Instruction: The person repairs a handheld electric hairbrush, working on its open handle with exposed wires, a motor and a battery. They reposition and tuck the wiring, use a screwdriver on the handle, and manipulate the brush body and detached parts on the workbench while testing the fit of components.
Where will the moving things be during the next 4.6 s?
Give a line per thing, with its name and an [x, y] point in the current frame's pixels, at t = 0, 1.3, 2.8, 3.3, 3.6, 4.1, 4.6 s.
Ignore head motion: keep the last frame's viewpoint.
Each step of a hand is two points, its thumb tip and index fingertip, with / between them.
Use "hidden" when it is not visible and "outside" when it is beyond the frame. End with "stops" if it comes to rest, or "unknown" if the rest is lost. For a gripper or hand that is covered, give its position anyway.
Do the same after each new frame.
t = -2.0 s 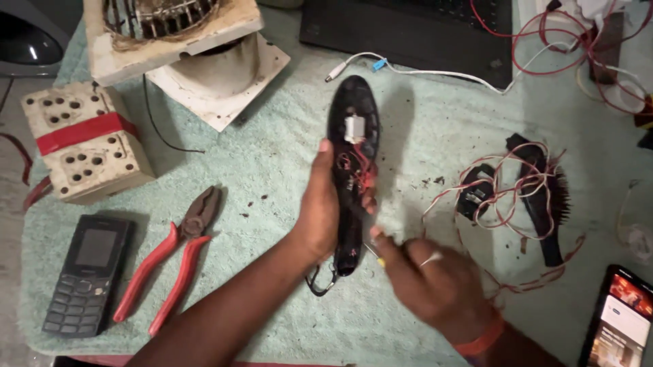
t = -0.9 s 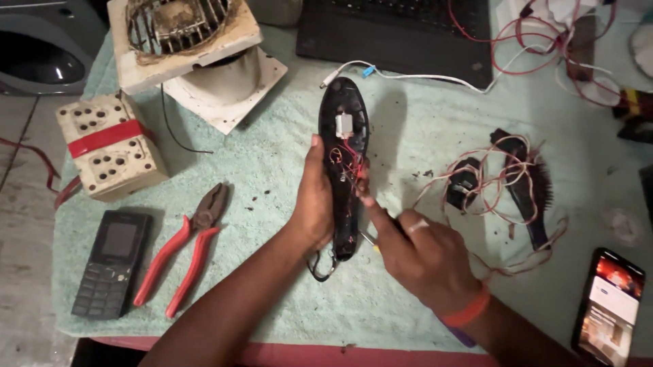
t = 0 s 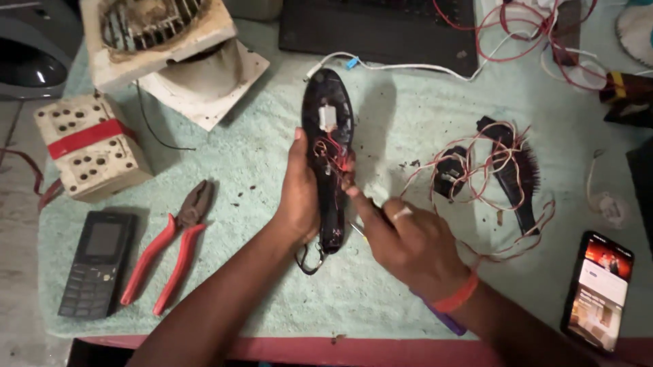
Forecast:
black hairbrush body shell: [330, 160] [328, 140] [348, 169] [363, 184] [367, 189] [367, 192] [364, 194]
small black screwdriver: [349, 188] [559, 157] [445, 192] [470, 165] [443, 162] [449, 137] [434, 139]
small silver motor: [328, 117] hidden [420, 183] [416, 159] [399, 161] [401, 165] [387, 159]
left hand: [292, 128]/[342, 147] [343, 174]/[357, 125] [309, 142]/[366, 160] [337, 158]/[375, 174] [349, 168]/[390, 157] [360, 178]/[393, 158] [355, 174]/[385, 152]
right hand: [376, 223]/[352, 199] [558, 166]/[571, 131] [408, 207]/[407, 182] [428, 173]/[436, 137] [410, 173]/[407, 136] [418, 166]/[412, 144] [399, 159]/[404, 130]

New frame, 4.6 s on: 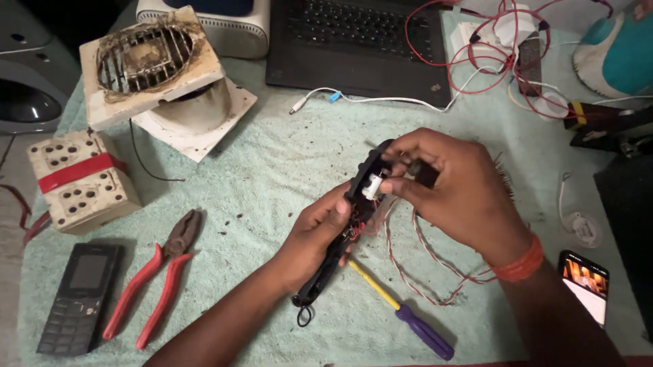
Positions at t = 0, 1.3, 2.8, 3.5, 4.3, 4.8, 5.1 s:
black hairbrush body shell: [352, 219] [362, 229] [337, 220] [334, 212] [310, 215] [301, 211] [300, 215]
small black screwdriver: [413, 168] [420, 179] [453, 273] [453, 288] [365, 303] [350, 280] [348, 282]
small silver motor: [372, 187] [374, 197] [335, 187] [324, 175] [293, 173] [285, 175] [281, 177]
left hand: [343, 201]/[371, 180] [338, 195]/[375, 221] [322, 192]/[355, 193] [311, 187]/[346, 179] [281, 176]/[329, 190] [277, 180]/[326, 197] [277, 177]/[318, 170]
right hand: [383, 187]/[386, 160] [379, 192]/[380, 183] [460, 295]/[456, 263] [459, 304]/[458, 278] [365, 314]/[363, 275] [358, 303]/[355, 271] [359, 307]/[357, 276]

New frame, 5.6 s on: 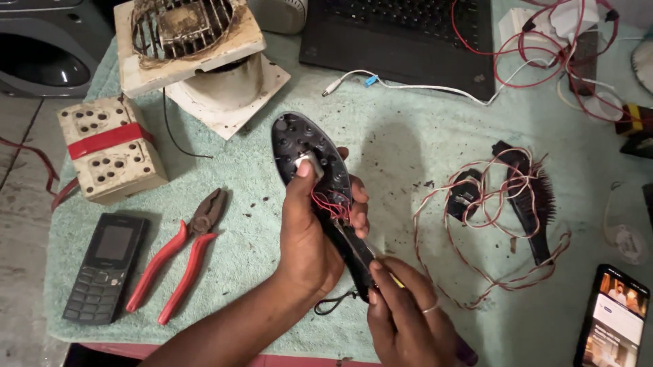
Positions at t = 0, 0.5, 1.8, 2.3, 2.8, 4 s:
black hairbrush body shell: [329, 204] [332, 207] [337, 197] [383, 121] [374, 131] [383, 143]
small black screwdriver: [368, 275] [375, 286] [381, 251] [432, 160] [433, 158] [441, 165]
small silver motor: [308, 165] [310, 176] [315, 173] [345, 104] [337, 118] [351, 132]
left hand: [303, 162]/[344, 156] [303, 174]/[343, 162] [312, 176]/[338, 151] [350, 106]/[341, 101] [341, 116]/[335, 110] [357, 130]/[350, 122]
right hand: [374, 294]/[377, 266] [367, 290]/[374, 267] [389, 264]/[394, 247] [437, 171]/[447, 156] [421, 160]/[434, 141] [444, 167]/[451, 157]

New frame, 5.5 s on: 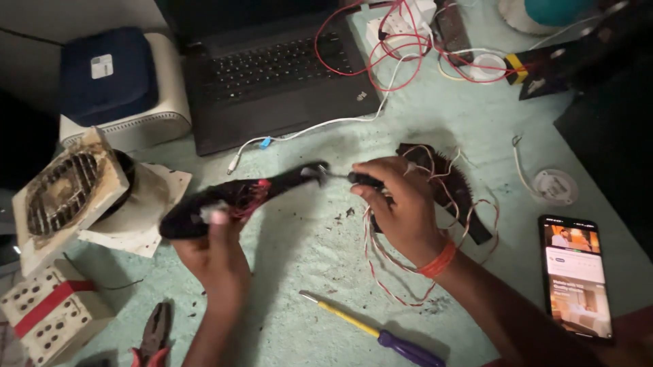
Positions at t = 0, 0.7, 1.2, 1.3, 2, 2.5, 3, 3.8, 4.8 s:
black hairbrush body shell: [245, 197] [267, 204] [271, 204] [271, 206] [273, 205] [274, 206] [276, 206] [260, 199] [256, 204]
small black screwdriver: [359, 178] [319, 208] [323, 209] [324, 207] [332, 214] [331, 214] [326, 211] [323, 242] [317, 212]
small silver motor: [214, 213] [231, 208] [235, 207] [236, 209] [238, 209] [238, 210] [240, 211] [223, 209] [216, 210]
red and white twisted wire: [444, 226] [444, 226] [444, 226] [444, 226] [444, 226] [444, 226] [444, 226] [420, 222] [417, 229]
left hand: [237, 215]/[229, 200] [228, 207]/[229, 199] [232, 206]/[234, 199] [237, 208]/[235, 199] [237, 208]/[236, 199] [239, 211]/[234, 201] [241, 210]/[238, 200] [225, 209]/[223, 203] [213, 210]/[212, 202]
right hand: [355, 188]/[359, 172] [327, 216]/[321, 200] [322, 220]/[325, 204] [325, 213]/[328, 202] [325, 215]/[331, 207] [319, 222]/[328, 204] [321, 219]/[328, 205] [332, 229]/[330, 213] [335, 222]/[321, 205]

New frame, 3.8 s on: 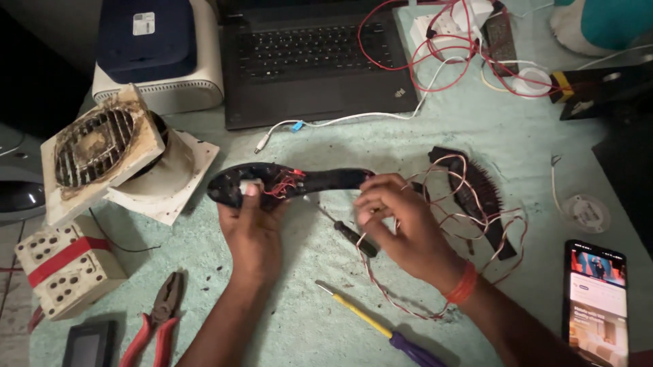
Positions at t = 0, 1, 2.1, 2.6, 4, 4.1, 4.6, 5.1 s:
black hairbrush body shell: [289, 181] [283, 185] [290, 188] [285, 186] [291, 190] [292, 190] stops
small black screwdriver: [349, 233] [347, 202] [352, 202] [353, 195] [353, 203] [351, 198] [358, 196] [357, 197]
small silver motor: [251, 187] [244, 186] [251, 186] [249, 185] [256, 187] [256, 188] [266, 190] [262, 190]
left hand: [253, 187]/[250, 180] [241, 186]/[240, 178] [250, 186]/[252, 179] [250, 186]/[246, 178] [258, 186]/[255, 178] [260, 187]/[257, 179] [267, 189]/[264, 180] [265, 190]/[262, 181]
right hand: [359, 221]/[359, 205] [365, 215]/[353, 196] [371, 213]/[358, 194] [373, 207]/[357, 190] [349, 212]/[350, 194] [354, 206]/[353, 189] [362, 196]/[362, 188] [363, 203]/[362, 183]

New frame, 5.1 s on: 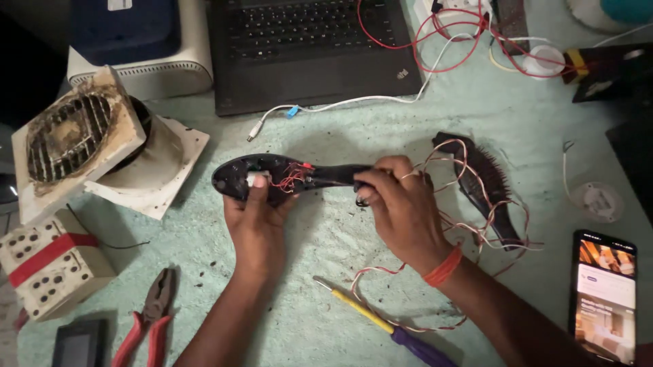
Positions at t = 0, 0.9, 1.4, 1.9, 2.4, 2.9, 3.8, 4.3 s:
black hairbrush body shell: [295, 176] [293, 174] [287, 175] [322, 199] [311, 197] [293, 182] stops
small black screwdriver: [359, 186] [358, 198] [374, 184] [431, 162] [371, 163] [378, 184] [353, 209] [354, 211]
left hand: [261, 179]/[258, 168] [257, 178]/[253, 168] [256, 186]/[242, 171] [314, 229]/[312, 221] [298, 233]/[293, 228] [244, 182]/[239, 175] [245, 177]/[247, 170] [250, 177]/[250, 171]
right hand: [366, 192]/[364, 171] [347, 212]/[358, 183] [378, 188]/[377, 178] [404, 181]/[411, 138] [382, 185]/[386, 152] [386, 195]/[381, 167] [366, 215]/[356, 195] [364, 220]/[357, 199]

